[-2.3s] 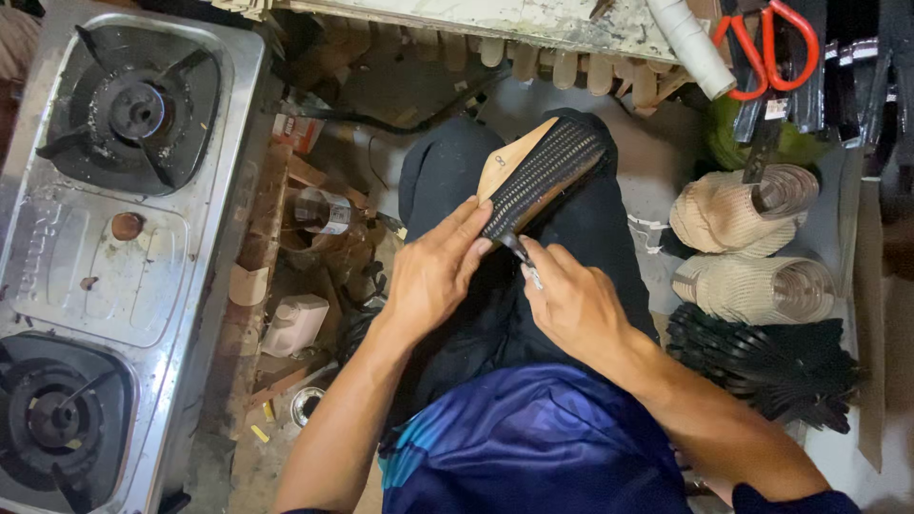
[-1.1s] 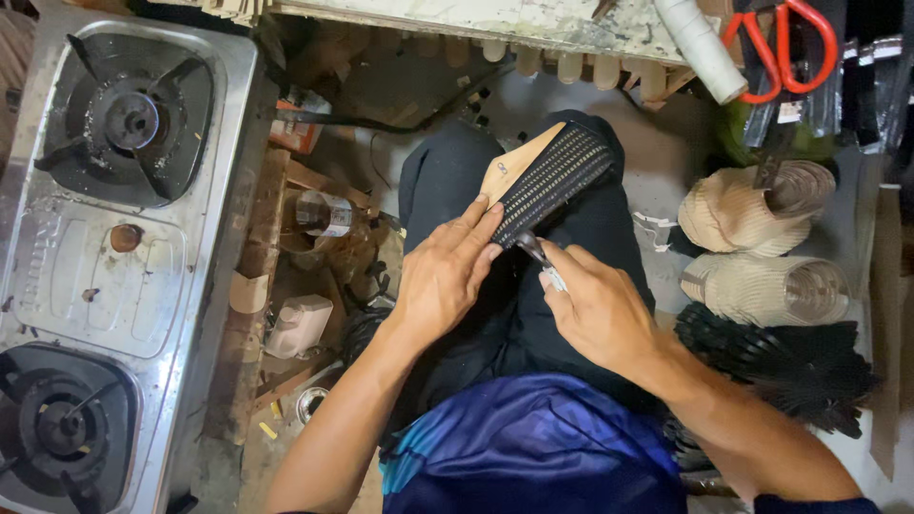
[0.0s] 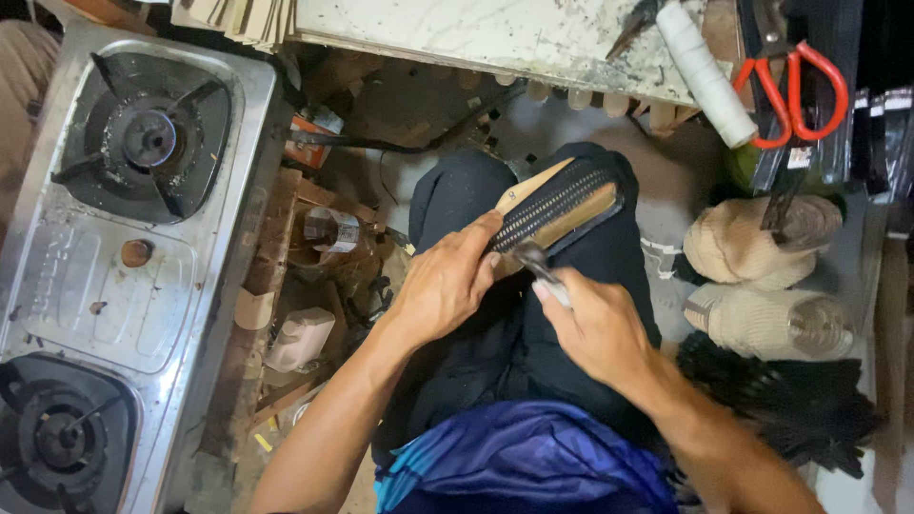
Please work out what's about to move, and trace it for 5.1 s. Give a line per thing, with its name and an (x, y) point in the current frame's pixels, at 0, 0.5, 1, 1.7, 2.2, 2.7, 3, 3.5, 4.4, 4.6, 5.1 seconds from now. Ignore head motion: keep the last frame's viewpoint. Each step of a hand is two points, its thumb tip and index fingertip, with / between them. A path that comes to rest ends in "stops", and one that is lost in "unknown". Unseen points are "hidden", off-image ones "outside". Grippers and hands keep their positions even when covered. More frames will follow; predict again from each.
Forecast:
wooden shoe last with black woven upper: (550, 211) (528, 233) (534, 259) (497, 301) (555, 293) (604, 271) (600, 275) (579, 279) (579, 284) (553, 314) (588, 284)
metal pincers with white wrapped handles: (544, 274) (644, 245) (673, 326) (603, 312) (612, 290) (640, 274) (629, 274) (625, 276) (612, 276) (615, 280) (643, 286)
left hand: (494, 259)/(496, 216) (471, 270)/(471, 229) (466, 262)/(441, 205) (452, 298)/(462, 206) (573, 287)/(544, 207) (608, 295)/(592, 218) (604, 299)/(589, 219) (601, 285)/(582, 209) (590, 291)/(578, 206) (590, 280)/(590, 206) (602, 277)/(599, 215)
right hand: (536, 293)/(545, 283) (615, 252)/(618, 244) (608, 325)/(637, 290) (586, 328)/(577, 314) (620, 320)/(602, 301) (679, 308)/(664, 273) (675, 319)/(646, 265) (635, 302)/(629, 260) (663, 304)/(624, 250) (639, 313)/(618, 256) (649, 317)/(634, 273)

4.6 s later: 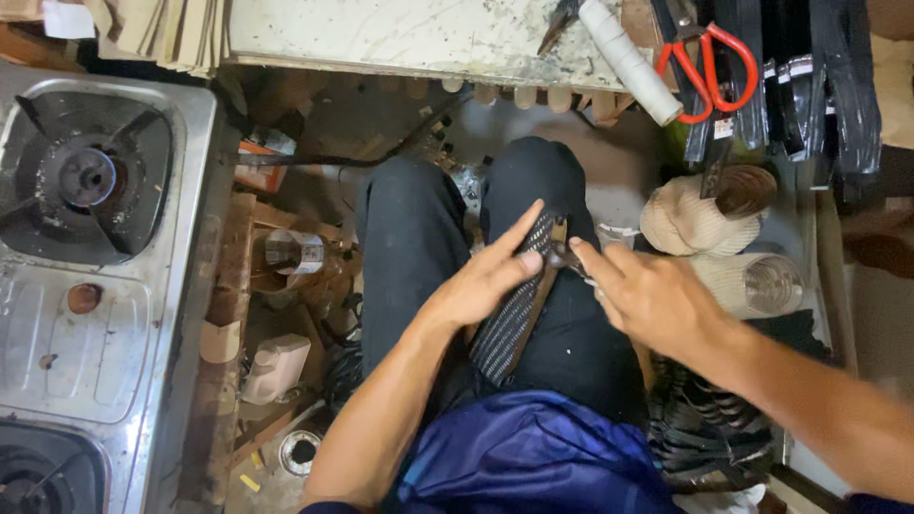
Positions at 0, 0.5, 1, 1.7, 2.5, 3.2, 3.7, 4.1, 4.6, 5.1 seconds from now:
wooden shoe last with black woven upper: (520, 303) (549, 269) (526, 300) (534, 299) (533, 293) (536, 297) (551, 304) (556, 304) (562, 308) (530, 321)
metal pincers with white wrapped handles: (574, 263) (600, 264) (580, 261) (587, 261) (596, 247) (596, 273) (596, 279) (598, 293) (601, 298) (559, 309)
left hand: (550, 265)/(542, 195) (561, 261)/(551, 202) (546, 248)/(549, 201) (557, 251)/(552, 199) (536, 234)/(546, 199) (539, 247)/(547, 205) (559, 256)/(569, 215) (560, 259)/(567, 226) (565, 276)/(573, 233) (524, 284)/(534, 247)
right hand: (601, 291)/(574, 239) (609, 292)/(590, 253) (597, 290)/(586, 242) (596, 297)/(595, 241) (574, 257)/(587, 214) (586, 293)/(584, 260) (603, 317)/(607, 260) (596, 320)/(589, 282) (608, 329)/(601, 288) (576, 348)/(569, 293)

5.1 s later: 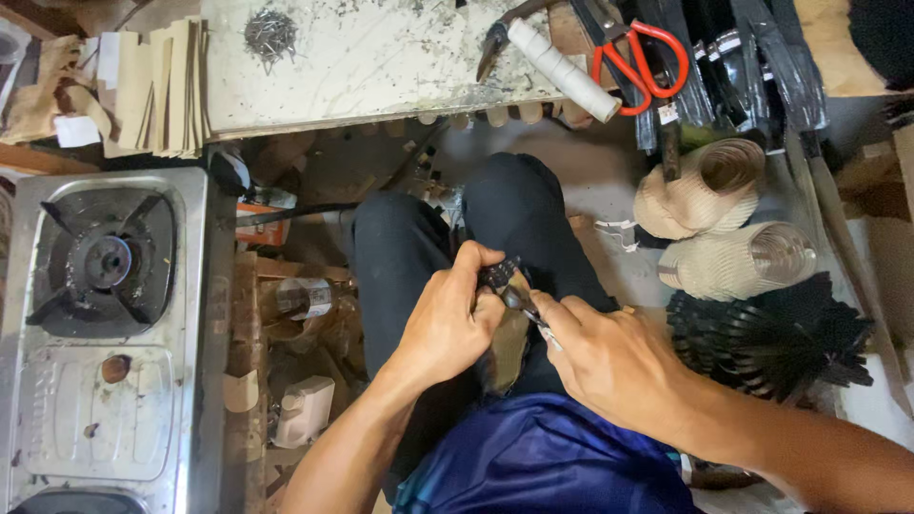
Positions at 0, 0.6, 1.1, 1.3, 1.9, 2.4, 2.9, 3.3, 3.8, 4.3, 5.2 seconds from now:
wooden shoe last with black woven upper: (503, 328) (497, 319) (498, 318) (506, 320) (560, 320) (550, 317) (496, 307) (406, 286) (420, 286) (441, 297) (436, 307)
metal pincers with white wrapped handles: (531, 313) (670, 406) (533, 301) (576, 310) (627, 323) (615, 318) (558, 318) (459, 287) (454, 319) (501, 311) (510, 323)
left hand: (490, 295)/(496, 258) (462, 247)/(504, 244) (469, 260)/(499, 246) (475, 267)/(507, 251) (549, 320)/(558, 286) (545, 321)/(554, 287) (478, 312)/(497, 269) (382, 298)/(388, 240) (393, 308)/(409, 257) (463, 331)/(436, 272) (455, 338)/(439, 282)
right hand: (553, 347)/(538, 296) (570, 363)/(569, 327) (523, 322)/(539, 323) (579, 330)/(580, 346) (642, 354)/(645, 359) (638, 341)/(638, 344) (557, 342)/(547, 298) (496, 300)/(445, 252) (480, 333)/(446, 287) (552, 342)/(497, 293) (532, 355)/(498, 325)

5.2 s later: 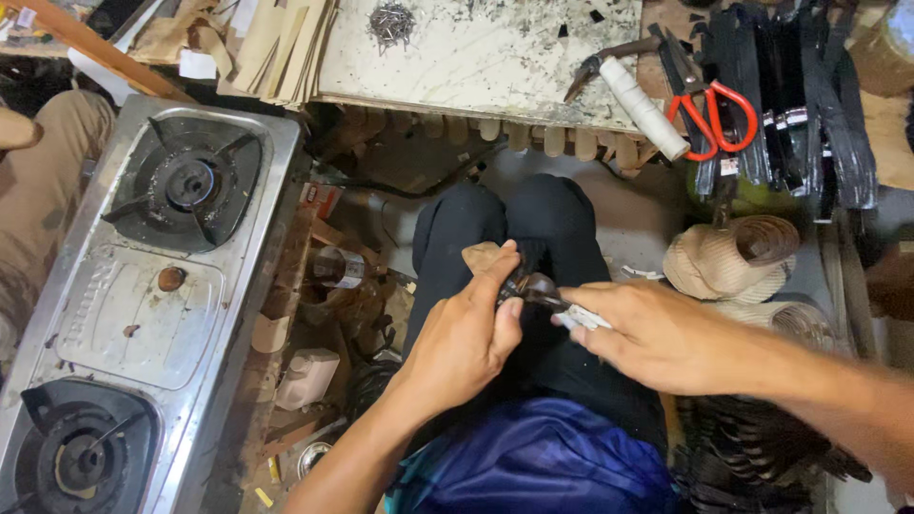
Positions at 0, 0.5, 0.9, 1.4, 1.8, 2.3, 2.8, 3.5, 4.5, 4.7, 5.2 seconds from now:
metal pincers with white wrapped handles: (563, 307) (540, 292) (544, 315) (568, 318) (538, 314) (539, 335) (560, 336) (544, 314) (539, 342) (536, 340) (554, 326)
left hand: (514, 305)/(510, 253) (491, 290)/(499, 235) (490, 287)/(497, 243) (522, 327)/(520, 276) (491, 295)/(500, 250) (478, 305)/(484, 263) (504, 331)/(504, 283) (494, 301)/(494, 255) (475, 313)/(479, 271) (484, 326)/(488, 281) (496, 331)/(500, 286)
right hand: (579, 337)/(549, 307) (557, 315)/(529, 259) (545, 337)/(532, 302) (594, 354)/(562, 318) (540, 332)/(530, 290) (537, 355)/(528, 338) (563, 356)/(556, 356) (542, 334)/(524, 306) (535, 360)/(526, 366) (539, 358)/(519, 365) (561, 347)/(565, 361)

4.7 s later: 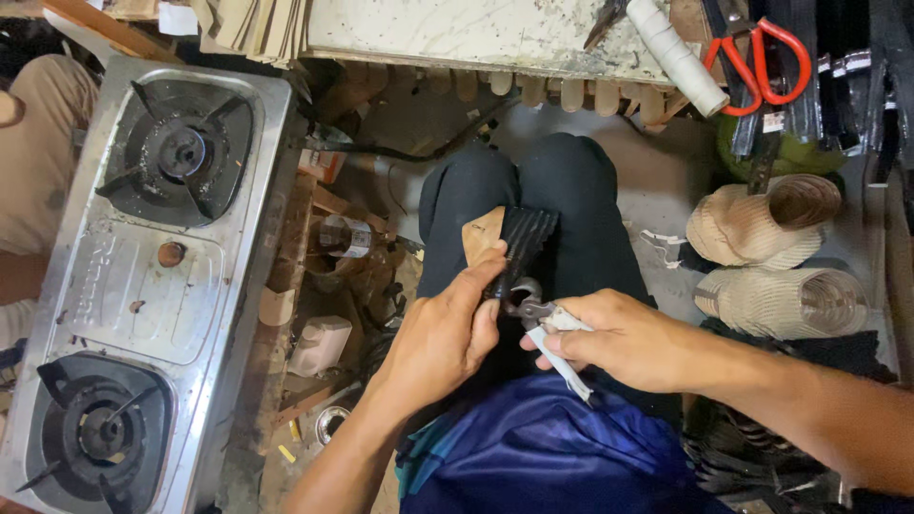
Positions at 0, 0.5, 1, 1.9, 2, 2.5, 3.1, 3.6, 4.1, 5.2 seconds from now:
wooden shoe last with black woven upper: (506, 253) (510, 251) (508, 237) (508, 245) (507, 247) (508, 249) (516, 234) (514, 229) (520, 225) (521, 238)
metal pincers with white wrapped handles: (547, 320) (566, 306) (541, 306) (533, 315) (537, 316) (546, 326) (532, 279) (529, 256) (519, 275) (565, 311)
left hand: (491, 307)/(495, 259) (503, 313)/(507, 265) (493, 285)/(494, 236) (485, 293)/(494, 254) (483, 290)/(491, 253) (494, 311)/(498, 268) (498, 289)/(501, 247) (505, 278)/(505, 239) (510, 277)/(505, 232) (517, 298)/(512, 242)
right hand: (549, 340)/(529, 345) (573, 330)/(577, 343) (530, 320)/(529, 315) (536, 334)/(540, 326) (537, 336)/(541, 335) (555, 337)/(538, 348) (520, 282)/(530, 239) (545, 265)/(537, 219) (520, 277)/(527, 237) (580, 340)/(562, 322)

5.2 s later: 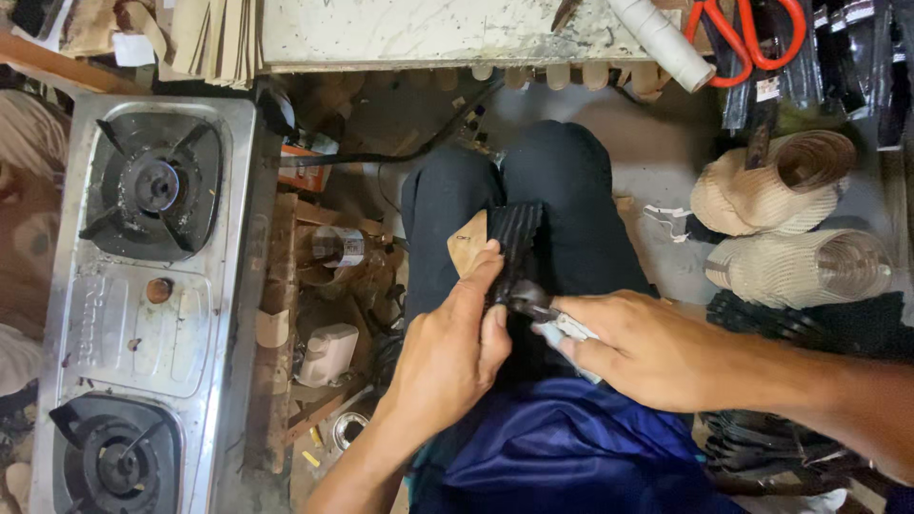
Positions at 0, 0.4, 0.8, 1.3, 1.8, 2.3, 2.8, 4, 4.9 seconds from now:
wooden shoe last with black woven upper: (496, 251) (482, 253) (490, 257) (491, 262) (486, 267) (491, 261) (493, 258) (482, 266) (474, 264)
metal pincers with white wrapped handles: (553, 318) (531, 313) (513, 328) (538, 334) (527, 340) (539, 339) (534, 341) (570, 324) (577, 359)
left hand: (497, 315)/(487, 257) (484, 305)/(481, 252) (470, 302)/(474, 258) (488, 329)/(489, 279) (471, 318)/(473, 275) (485, 339)/(486, 291) (482, 329)/(484, 281) (452, 305)/(453, 268) (427, 296)/(445, 264)
right hand: (570, 350)/(552, 329) (543, 340)/(523, 289) (523, 350)/(512, 302) (554, 364)/(536, 315) (527, 364)/(521, 361) (548, 360)/(528, 367) (541, 363)/(528, 340) (506, 332)/(511, 309) (497, 346)/(494, 326)

